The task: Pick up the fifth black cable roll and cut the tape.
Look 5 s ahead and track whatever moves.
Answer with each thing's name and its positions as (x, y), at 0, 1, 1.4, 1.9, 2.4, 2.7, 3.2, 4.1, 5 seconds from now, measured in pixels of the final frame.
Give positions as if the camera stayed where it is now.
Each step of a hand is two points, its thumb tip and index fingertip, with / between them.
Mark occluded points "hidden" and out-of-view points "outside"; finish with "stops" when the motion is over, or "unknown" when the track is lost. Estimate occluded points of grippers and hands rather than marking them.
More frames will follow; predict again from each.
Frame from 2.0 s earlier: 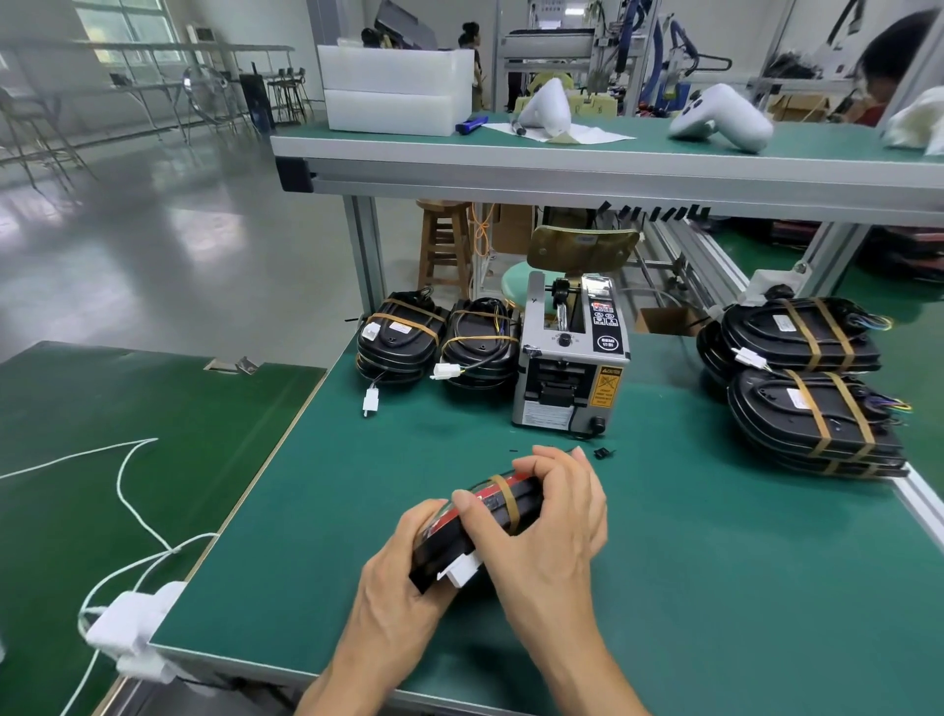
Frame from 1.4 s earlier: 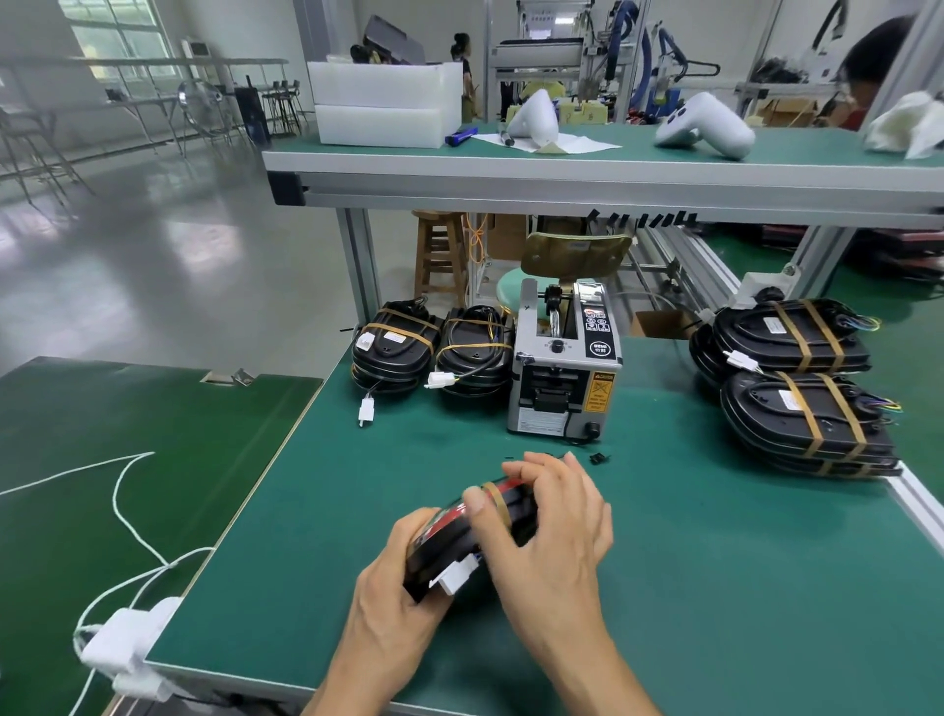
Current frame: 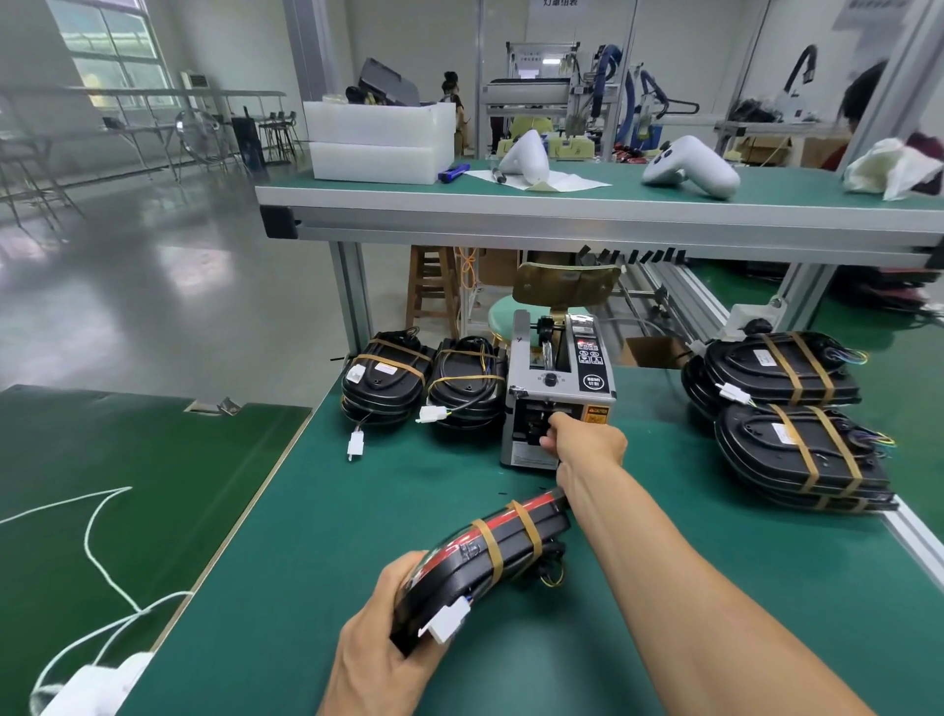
right hand: (554, 420)/(565, 429) (569, 512)/(569, 526) (568, 511)/(568, 522) (568, 508)/(569, 524) (565, 509)/(569, 524) (566, 512)/(569, 526) (568, 502)/(575, 518) (557, 503)/(559, 522) (532, 529)/(556, 507)

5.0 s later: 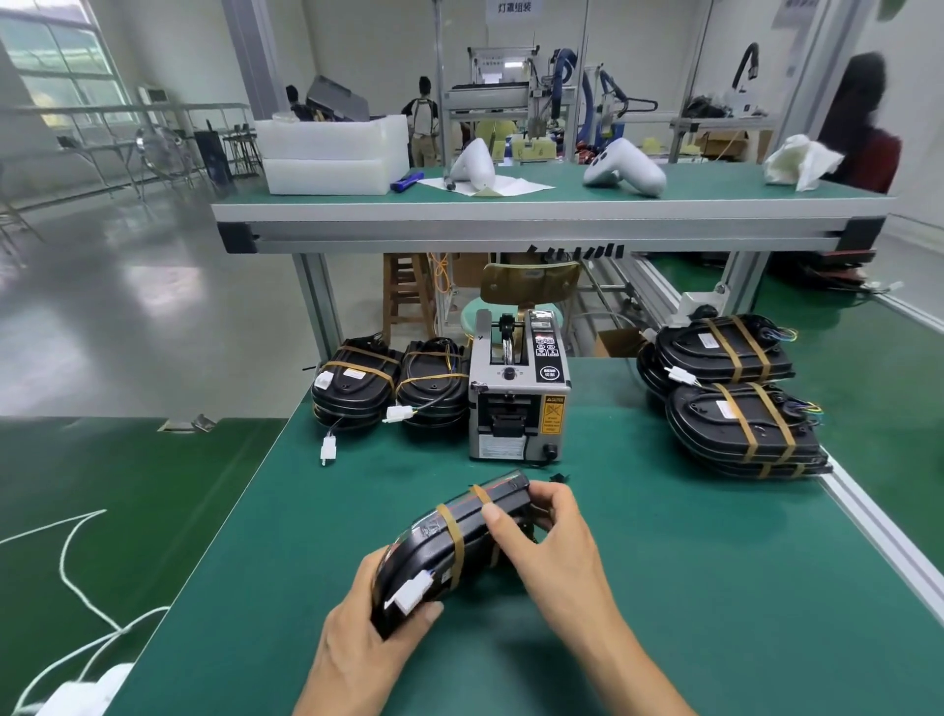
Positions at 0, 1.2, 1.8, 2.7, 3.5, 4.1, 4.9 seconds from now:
small piece of black tape: hidden hidden hidden hidden (487, 467) (477, 485) (476, 488)
left hand: (436, 613)/(412, 547) (427, 597)/(410, 535) (422, 596)/(403, 527) (423, 598)/(402, 529) (424, 599)/(407, 533) stops
right hand: (490, 511)/(515, 491) (432, 478)/(429, 446) (521, 424)/(518, 421) (519, 414)/(513, 409) (491, 463)/(497, 474) (482, 491)/(484, 501) (482, 492)/(482, 503)

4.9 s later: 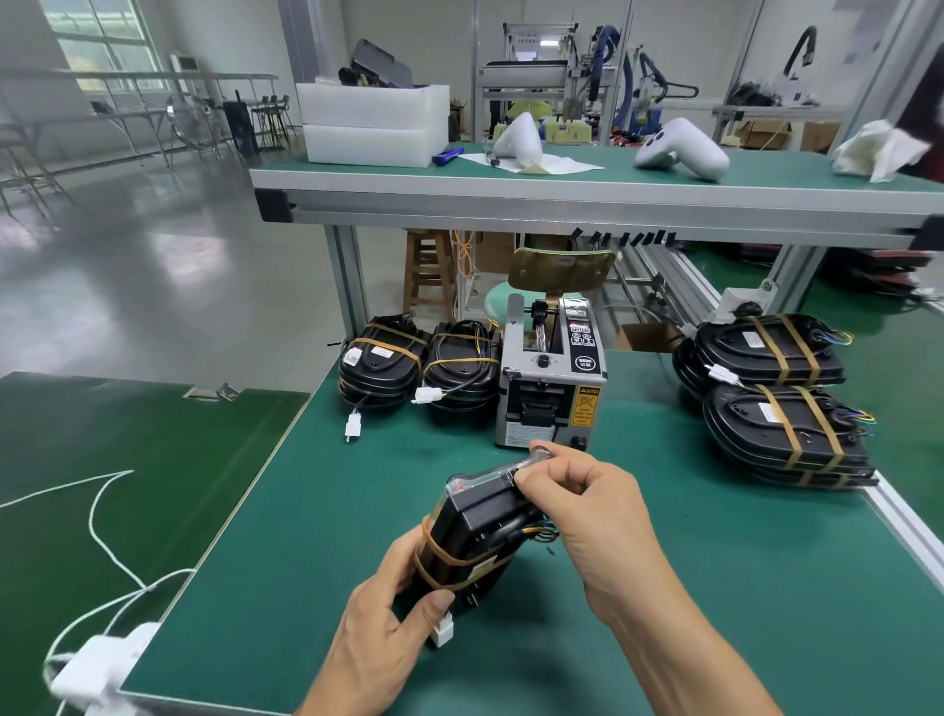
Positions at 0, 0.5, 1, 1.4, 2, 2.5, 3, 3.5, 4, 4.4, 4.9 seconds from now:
right hand: (517, 481)/(518, 493) (519, 483)/(520, 499) (517, 482)/(519, 496) (516, 484)/(518, 497) (515, 487)/(525, 500) (514, 479)/(527, 496) (514, 462)/(527, 464) (501, 469)/(524, 463) (523, 445)/(528, 468) (505, 465)/(530, 463) (535, 449)/(534, 458)

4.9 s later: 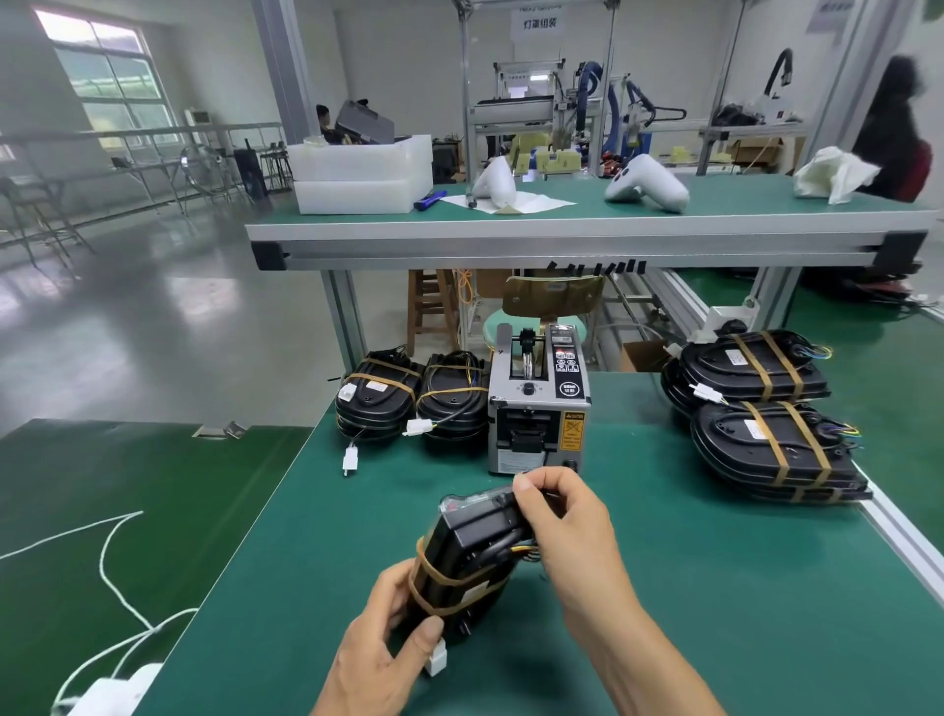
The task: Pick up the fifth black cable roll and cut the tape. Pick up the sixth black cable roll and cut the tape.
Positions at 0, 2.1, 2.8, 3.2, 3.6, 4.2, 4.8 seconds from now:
black cable roll with tan bands: (472, 558) (452, 362) stops
black cable roll with tan bands: (776, 441) (776, 441) (776, 441) (776, 441) hidden hidden (526, 560)
left hand: (445, 617)/(430, 561) (392, 349)/(406, 384) unknown

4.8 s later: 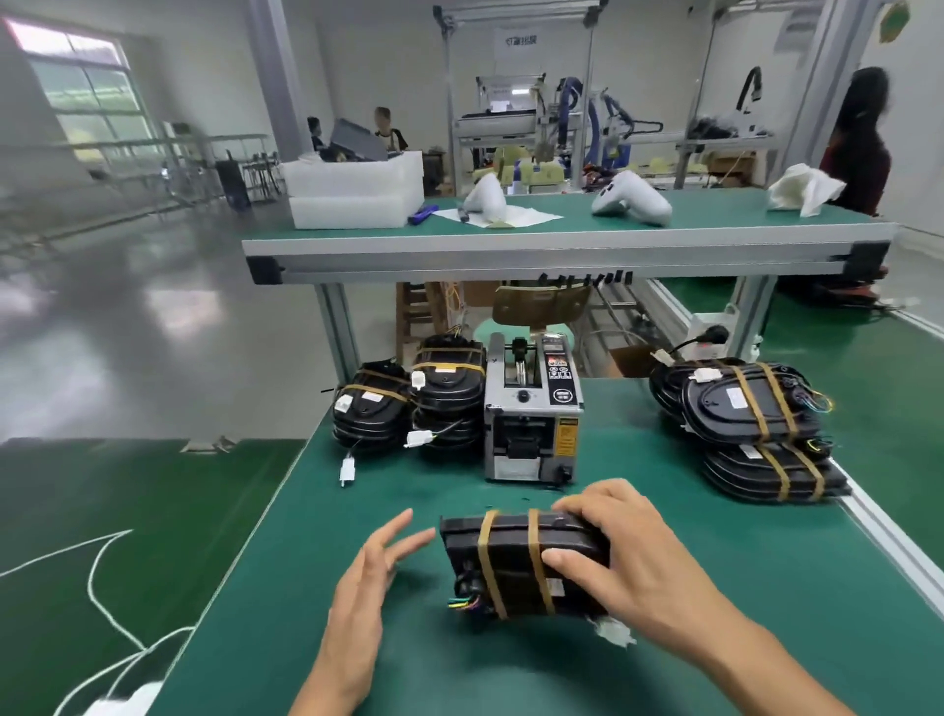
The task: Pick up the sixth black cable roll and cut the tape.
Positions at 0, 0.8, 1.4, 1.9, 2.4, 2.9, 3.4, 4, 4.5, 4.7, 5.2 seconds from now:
black cable roll with tan bands: (528, 564) (509, 597) (509, 609) (505, 605) (508, 606) (501, 618) stops
small piece of black tape: hidden hidden hidden hidden hidden (483, 600) (464, 635) stops
left hand: (376, 538)/(413, 511) (459, 623)/(456, 584) (470, 655)/(462, 600) (469, 649)/(463, 596) (472, 654)/(464, 598) (486, 670)/(472, 621) stops
right hand: (553, 558)/(550, 522) (545, 497)/(536, 493) (536, 444)/(537, 451) (526, 440)/(534, 442) (525, 454)/(532, 454) (487, 610)/(485, 620) (471, 639)/(470, 654) (468, 642)/(468, 648) (469, 638)/(471, 659) (469, 642)/(470, 641) (469, 643)/(470, 662)

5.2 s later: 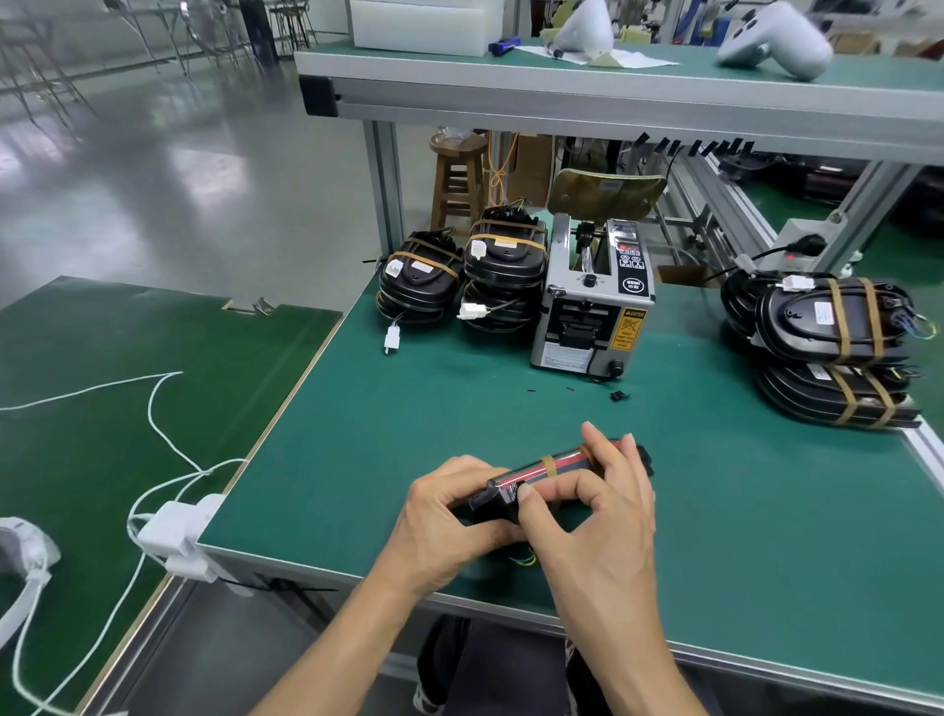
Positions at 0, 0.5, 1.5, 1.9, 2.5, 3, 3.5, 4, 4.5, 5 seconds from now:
right hand: (521, 496)/(526, 510) (537, 483)/(538, 485) (511, 482)/(549, 470) (507, 488)/(550, 469) (602, 342)/(591, 338) (593, 346)/(592, 340) (598, 336)/(587, 328) (609, 336)/(593, 335) (593, 330)/(591, 332) (583, 322)/(585, 324)

